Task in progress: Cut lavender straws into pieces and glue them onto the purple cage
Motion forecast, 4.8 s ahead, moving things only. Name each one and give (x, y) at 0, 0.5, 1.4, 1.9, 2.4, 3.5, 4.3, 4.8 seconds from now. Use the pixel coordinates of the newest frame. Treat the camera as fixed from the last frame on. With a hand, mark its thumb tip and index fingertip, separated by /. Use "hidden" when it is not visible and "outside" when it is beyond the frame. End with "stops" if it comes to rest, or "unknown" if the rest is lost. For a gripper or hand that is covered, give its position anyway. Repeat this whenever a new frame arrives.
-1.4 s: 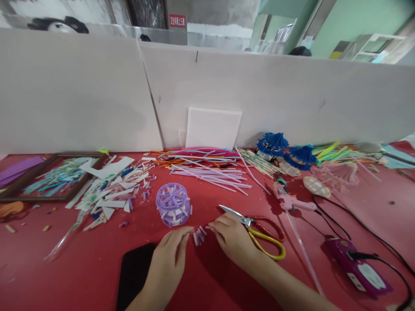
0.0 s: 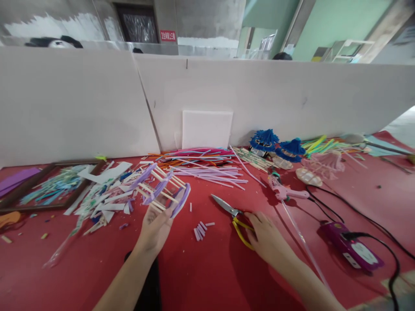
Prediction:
purple cage: (162, 190) (164, 189) (171, 195) (192, 200) (195, 201) (195, 201) (179, 192) (178, 193)
pink glue gun: (281, 190) (281, 190) (291, 172) (272, 199) (245, 236) (246, 233) (228, 223) (236, 221)
left hand: (171, 204)/(169, 193) (182, 201)/(164, 192) (189, 209)/(170, 196) (198, 218)/(176, 194) (201, 221)/(181, 196) (201, 219)/(181, 195) (190, 205)/(171, 190) (190, 206)/(170, 192)
right hand: (252, 227)/(243, 218) (188, 224)/(183, 212) (280, 180)/(279, 176) unknown

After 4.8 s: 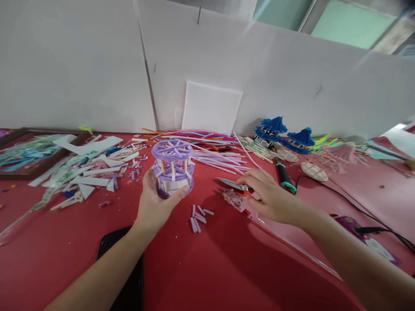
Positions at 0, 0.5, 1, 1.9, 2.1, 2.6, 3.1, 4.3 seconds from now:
purple cage: (173, 168) (183, 172) (194, 178) (194, 178) (195, 178) (195, 177) (195, 177) (179, 176)
pink glue gun: (243, 203) (255, 198) (255, 198) (255, 198) (255, 198) (255, 198) (255, 198) (263, 180)
short lavender straw piece: (209, 212) (209, 201) (213, 201) (211, 201) (211, 200) (210, 200) (210, 200) (184, 205)
right hand: (249, 197)/(235, 191) (219, 207)/(215, 211) (219, 211)/(219, 214) (215, 202)/(212, 214) (213, 203)/(213, 214) (211, 202)/(212, 213) (212, 201)/(213, 211) (247, 195)/(247, 200)

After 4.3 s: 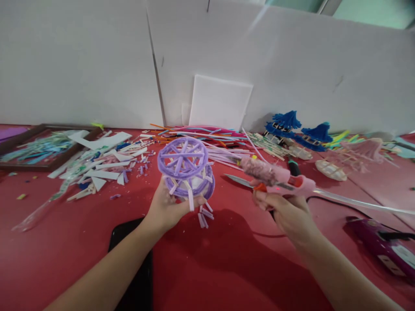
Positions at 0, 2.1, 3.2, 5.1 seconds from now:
pink glue gun: (274, 176) (275, 207) (269, 194) (269, 194)
short lavender straw piece: (191, 200) (194, 210) (190, 195) hidden
left hand: (206, 198)/(187, 176) (205, 203)/(192, 181) (198, 192)/(179, 171) unknown
right hand: (256, 192)/(256, 197) (264, 212)/(266, 222) (216, 195)/(212, 201) (224, 191)/(233, 192)

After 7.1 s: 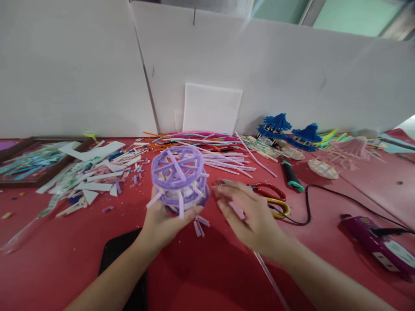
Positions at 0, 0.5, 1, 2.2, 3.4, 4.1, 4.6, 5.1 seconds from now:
purple cage: (180, 178) (178, 177) (184, 178) (188, 180) (170, 174) (165, 172) (170, 175) (174, 177)
pink glue gun: (238, 210) (236, 203) (262, 202) (258, 217) (227, 203) (252, 201) stops
short lavender straw piece: (154, 200) (154, 199) (159, 195) (163, 202) (148, 193) (142, 191) (148, 195) (153, 199)
short lavender straw piece: (181, 206) (181, 203) (186, 199) (190, 211) (175, 192) (167, 189) (174, 195) (182, 202)
left hand: (199, 203)/(194, 193) (198, 201)/(191, 197) (199, 202)/(189, 192) (203, 208)/(186, 186) (190, 192)/(186, 188) (188, 192)/(184, 196) unknown
right hand: (225, 202)/(212, 191) (251, 207)/(237, 195) (248, 213)/(246, 212) (252, 220)/(255, 230) (250, 211)/(233, 193) (207, 200)/(202, 200) (204, 209)/(197, 210) (221, 199)/(210, 198)

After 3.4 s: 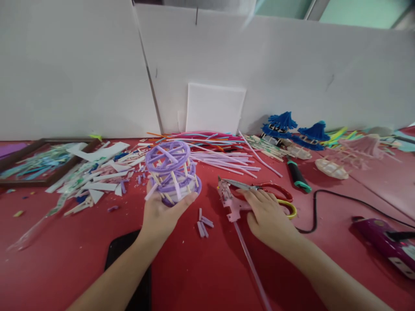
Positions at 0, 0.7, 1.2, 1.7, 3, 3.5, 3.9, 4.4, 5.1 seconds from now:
purple cage: (172, 173) (168, 171) (173, 174) (177, 176) (192, 184) (197, 185) (198, 185) stops
pink glue gun: (230, 202) (257, 200) stops
short lavender straw piece: (151, 192) (145, 190) (151, 194) (156, 198) (166, 207) (169, 210) stops
short lavender straw piece: (178, 191) (170, 188) (177, 195) (185, 201) (195, 215) (198, 218) stops
short lavender straw piece: (200, 213) (200, 213) hidden hidden (223, 205) (219, 207) stops
right hand: (255, 210)/(237, 193) (210, 199)/(205, 200) (207, 208)/(200, 210) (224, 199)/(213, 197) (223, 206)/(223, 208) (226, 212)/(222, 210) (226, 213)/(220, 211) (225, 213)/(217, 211) (224, 213)/(216, 213)

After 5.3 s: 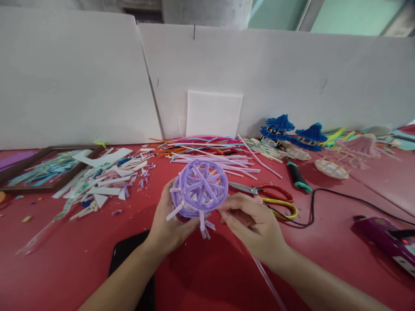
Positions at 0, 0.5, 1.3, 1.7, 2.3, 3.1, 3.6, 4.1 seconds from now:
purple cage: (201, 188) (193, 185) (191, 189) (183, 182) (182, 180) (187, 181) stops
pink glue gun: (255, 200) (255, 200) (255, 200) (232, 202) (250, 205) (249, 206) stops
short lavender straw piece: (174, 213) (163, 195) (163, 198) (159, 193) (153, 185) stops
short lavender straw piece: (202, 220) (185, 210) (174, 206) (162, 203) (167, 204) (171, 206) stops
short lavender straw piece: (220, 207) (209, 206) (195, 213) (181, 208) (189, 205) (193, 208) stops
left hand: (204, 212)/(184, 180) (205, 214)/(201, 193) (201, 213)/(203, 189) (204, 207)/(193, 189) (199, 200)/(175, 182) (201, 205)/(177, 182) stops
right hand: (225, 213)/(217, 210) (241, 204)/(229, 191) (250, 196)/(241, 186) (248, 206)/(234, 193) (249, 213)/(250, 220) unknown

